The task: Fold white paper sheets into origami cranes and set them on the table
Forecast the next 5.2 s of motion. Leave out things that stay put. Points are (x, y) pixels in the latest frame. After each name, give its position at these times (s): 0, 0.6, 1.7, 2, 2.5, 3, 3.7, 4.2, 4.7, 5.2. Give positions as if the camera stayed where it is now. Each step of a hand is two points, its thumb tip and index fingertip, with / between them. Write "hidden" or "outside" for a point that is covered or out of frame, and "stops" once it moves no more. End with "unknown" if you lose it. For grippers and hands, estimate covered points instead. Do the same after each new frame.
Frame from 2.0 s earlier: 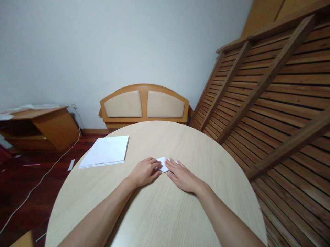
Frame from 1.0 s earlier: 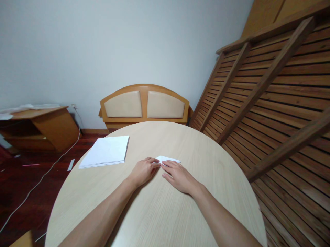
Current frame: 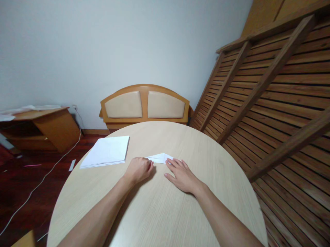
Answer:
folded white origami paper: (162, 158) (164, 158) (167, 165) (166, 166) stops
left hand: (153, 163)/(150, 169) (163, 175)/(167, 163) (161, 180)/(168, 172) (161, 181)/(168, 172) (162, 179)/(167, 165) (159, 167)/(158, 156) (160, 172)/(162, 161) (160, 170)/(161, 159) (159, 171)/(164, 159) (160, 172)/(165, 162)
right hand: (165, 174)/(164, 162) (164, 176)/(165, 162) (171, 164)/(169, 162) (170, 165)/(165, 163) (164, 173)/(163, 161) (162, 177)/(164, 161) (164, 174)/(171, 161) (160, 178)/(164, 162) (161, 178)/(162, 161) (164, 174)/(169, 160)

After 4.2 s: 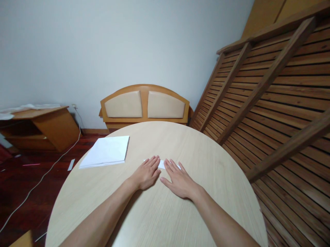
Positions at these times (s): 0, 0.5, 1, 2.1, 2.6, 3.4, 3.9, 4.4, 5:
left hand: (160, 170)/(161, 160) (159, 171)/(164, 159) (160, 173)/(165, 162) (159, 169)/(160, 168) (159, 169)/(162, 168) (159, 170)/(161, 170) (157, 168)/(160, 167) (154, 165)/(157, 165) (158, 165)/(160, 168)
right hand: (160, 178)/(164, 162) (161, 178)/(162, 162) (164, 174)/(169, 161) (166, 170)/(163, 167) (165, 170)/(162, 168) (164, 170)/(163, 171) (165, 168)/(161, 168) (170, 160)/(172, 153) (166, 165)/(165, 163)

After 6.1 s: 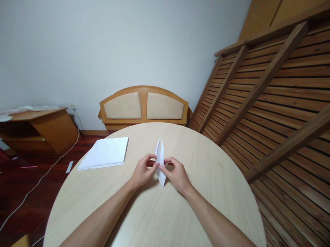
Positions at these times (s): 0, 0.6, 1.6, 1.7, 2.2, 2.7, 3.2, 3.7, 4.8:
folded white origami paper: (161, 163) (164, 164) (166, 171) (166, 173) (168, 176) (168, 180) (165, 182) (164, 184) (164, 169)
left hand: (160, 164)/(157, 160) (164, 162)/(163, 158) (168, 167)/(168, 167) (168, 168)/(166, 169) (170, 171)/(168, 176) (171, 172)/(167, 180) (171, 176)/(166, 182) (171, 176)/(166, 182) (165, 165)/(161, 166)
right hand: (160, 165)/(162, 164) (165, 161)/(166, 162) (164, 165)/(165, 165) (163, 167)/(165, 166) (164, 167)/(165, 167) (165, 167)/(166, 170) (170, 161)/(170, 166) (180, 150)/(171, 155) (166, 167)/(168, 158)

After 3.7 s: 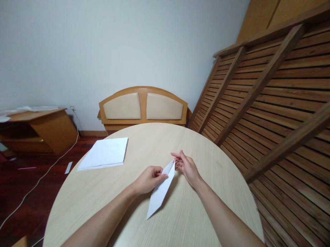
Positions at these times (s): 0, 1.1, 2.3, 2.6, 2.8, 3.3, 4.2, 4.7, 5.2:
folded white origami paper: (163, 184) (164, 169) (166, 165) (165, 164) (165, 164) (164, 164) stops
left hand: (170, 176)/(165, 182) (164, 165)/(160, 166) (165, 166)/(164, 165) (165, 165)/(163, 164) (164, 165)/(163, 164) (163, 164)/(161, 164) (160, 159)/(159, 159) (164, 163)/(162, 162) (165, 166)/(160, 164)
right hand: (179, 151)/(171, 155) (165, 167)/(168, 158) (166, 163)/(166, 161) (167, 163)/(169, 160) (167, 162)/(169, 159) (164, 165)/(165, 162) (167, 163)/(167, 157) (167, 162)/(169, 161) (167, 163)/(165, 160)

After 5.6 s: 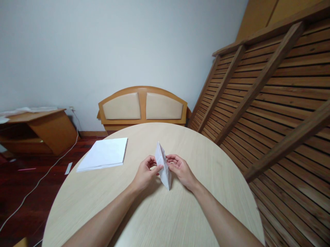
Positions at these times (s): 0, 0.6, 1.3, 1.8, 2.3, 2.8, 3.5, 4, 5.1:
left hand: (164, 165)/(159, 164) (163, 163)/(161, 163) (163, 163)/(160, 166) (162, 162)/(163, 162) (163, 162)/(160, 159) (165, 167)/(160, 160) (165, 165)/(163, 166) (165, 170)/(167, 165) (164, 164)/(161, 164)
right hand: (166, 163)/(166, 158) (165, 165)/(166, 163) (163, 168)/(166, 167) (165, 165)/(166, 164) (166, 163)/(172, 158) (164, 166)/(170, 159) (163, 167)/(164, 163) stops

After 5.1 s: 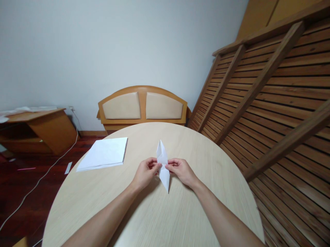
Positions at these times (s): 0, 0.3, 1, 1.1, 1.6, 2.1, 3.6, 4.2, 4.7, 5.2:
folded white origami paper: (163, 166) (162, 167) (161, 167) (161, 167) (163, 169) (164, 166) (167, 162) (160, 158) (165, 165) (160, 166)
left hand: (164, 164)/(161, 164) (163, 162)/(160, 163) (161, 160)/(159, 165) (161, 160)/(158, 165) (162, 163)/(156, 162) (163, 163)/(161, 165) (165, 162)/(158, 167) (162, 160)/(162, 160) (163, 163)/(163, 158) (159, 160)/(158, 155)
right hand: (164, 166)/(163, 165) (163, 171)/(163, 163) (165, 167)/(162, 162) (165, 169)/(162, 164) (165, 167)/(162, 167) (165, 163)/(163, 165) (171, 160)/(170, 159) (165, 165)/(160, 163) (165, 164)/(164, 159) (166, 165)/(162, 163)

